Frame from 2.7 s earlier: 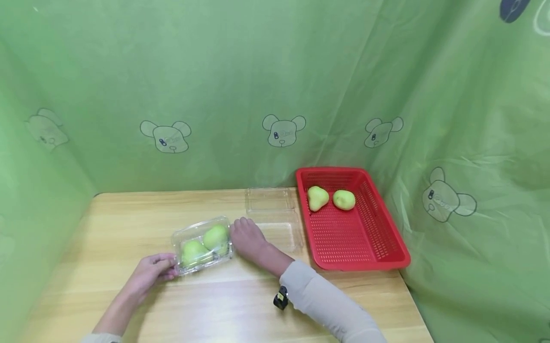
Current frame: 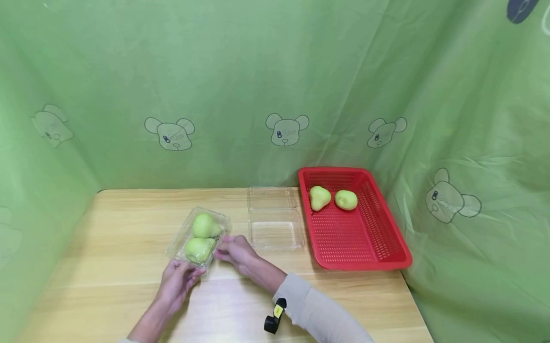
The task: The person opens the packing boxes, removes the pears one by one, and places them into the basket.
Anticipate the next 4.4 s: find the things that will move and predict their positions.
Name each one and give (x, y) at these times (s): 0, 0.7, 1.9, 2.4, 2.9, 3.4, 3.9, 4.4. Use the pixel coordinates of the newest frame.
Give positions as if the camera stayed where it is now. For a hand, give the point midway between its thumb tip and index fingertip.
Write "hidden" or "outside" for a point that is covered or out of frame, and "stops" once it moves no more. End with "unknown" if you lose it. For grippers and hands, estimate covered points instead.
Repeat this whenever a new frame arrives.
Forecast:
left hand: (205, 262) (210, 265) (215, 266) (214, 264) (211, 263) (208, 263) (194, 258) (187, 254)
right hand: (233, 242) (229, 254) (232, 259) (232, 255) (229, 254) (233, 251) (250, 236) (247, 230)

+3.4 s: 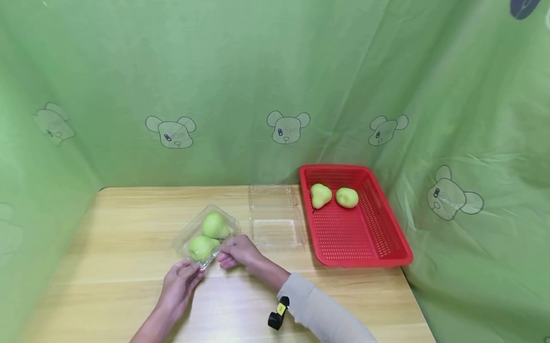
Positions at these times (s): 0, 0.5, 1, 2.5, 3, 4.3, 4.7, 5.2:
green pear: (215, 226) (214, 228) (213, 230) (210, 238) (209, 239) (214, 239) stops
green pear: (202, 248) (195, 245) (192, 242) (183, 242) (183, 241) (186, 243) stops
left hand: (209, 260) (195, 256) (188, 251) (190, 253) (207, 255) (218, 258) stops
right hand: (234, 249) (252, 233) (248, 227) (238, 249) (237, 249) (244, 244) (245, 241) (241, 246)

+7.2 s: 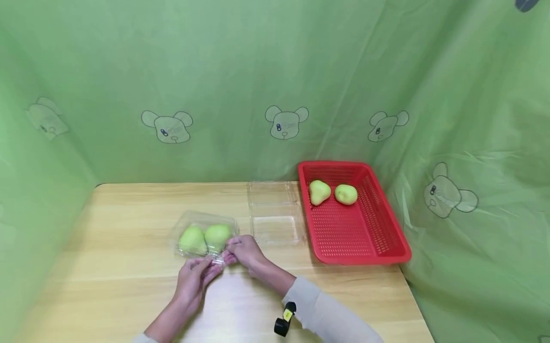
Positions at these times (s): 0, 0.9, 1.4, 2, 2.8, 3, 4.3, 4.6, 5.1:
green pear: (192, 241) (191, 243) (193, 248) (196, 254) stops
left hand: (224, 257) (185, 242) (190, 244) (190, 247) (192, 250) stops
right hand: (241, 245) (243, 244) (250, 235) (249, 228) (248, 201) (250, 196) (253, 203) stops

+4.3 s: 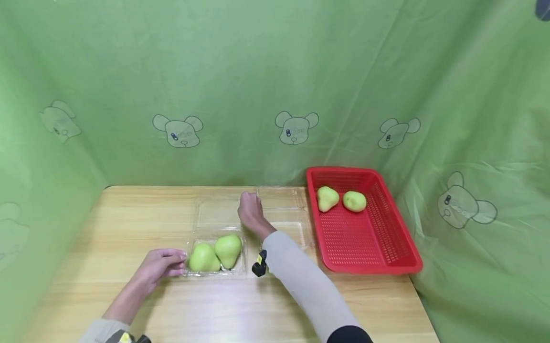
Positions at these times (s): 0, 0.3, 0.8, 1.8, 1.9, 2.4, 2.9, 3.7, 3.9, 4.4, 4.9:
green pear: (228, 250) (228, 250) (228, 250) (228, 250) (228, 250) (228, 250) (226, 251) (227, 252) (227, 252) (226, 247) (232, 239)
right hand: (260, 207) (260, 208) (261, 208) (250, 216) (248, 219) (243, 235) (242, 243) (244, 247) (243, 247) (242, 244) (247, 236)

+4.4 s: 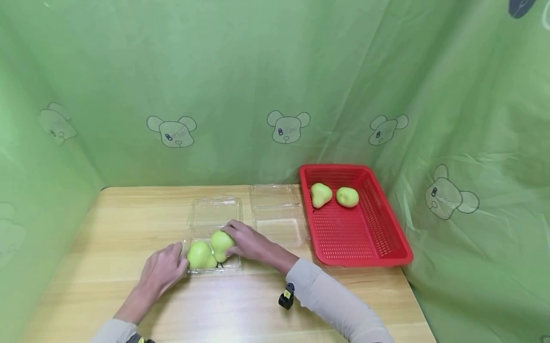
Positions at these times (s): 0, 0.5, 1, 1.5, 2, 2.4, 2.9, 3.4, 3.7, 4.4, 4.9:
green pear: (222, 244) (226, 235) (248, 216) (267, 204) (293, 193) (313, 192) (337, 196) (348, 208) (349, 212) stops
right hand: (238, 241) (242, 232) (262, 214) (282, 201) (309, 191) (330, 189) (353, 192) (366, 203) (366, 211) stops

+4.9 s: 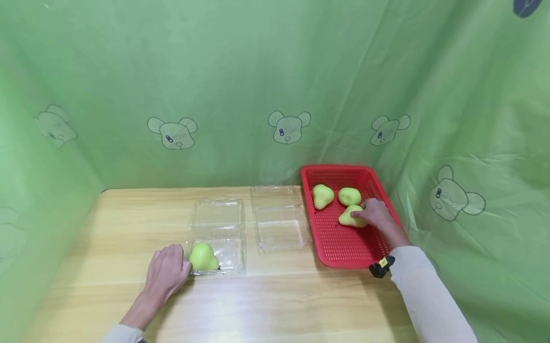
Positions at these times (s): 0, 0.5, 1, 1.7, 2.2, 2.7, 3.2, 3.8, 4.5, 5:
green pear: (204, 257) (204, 257) (204, 257) (204, 257) (204, 257) (204, 257) (204, 257) (204, 254) (205, 252) (208, 245)
right hand: (370, 213) (370, 207) (357, 191) (308, 194) (272, 207) (241, 230) (222, 241) (216, 249) (217, 250) (221, 240)

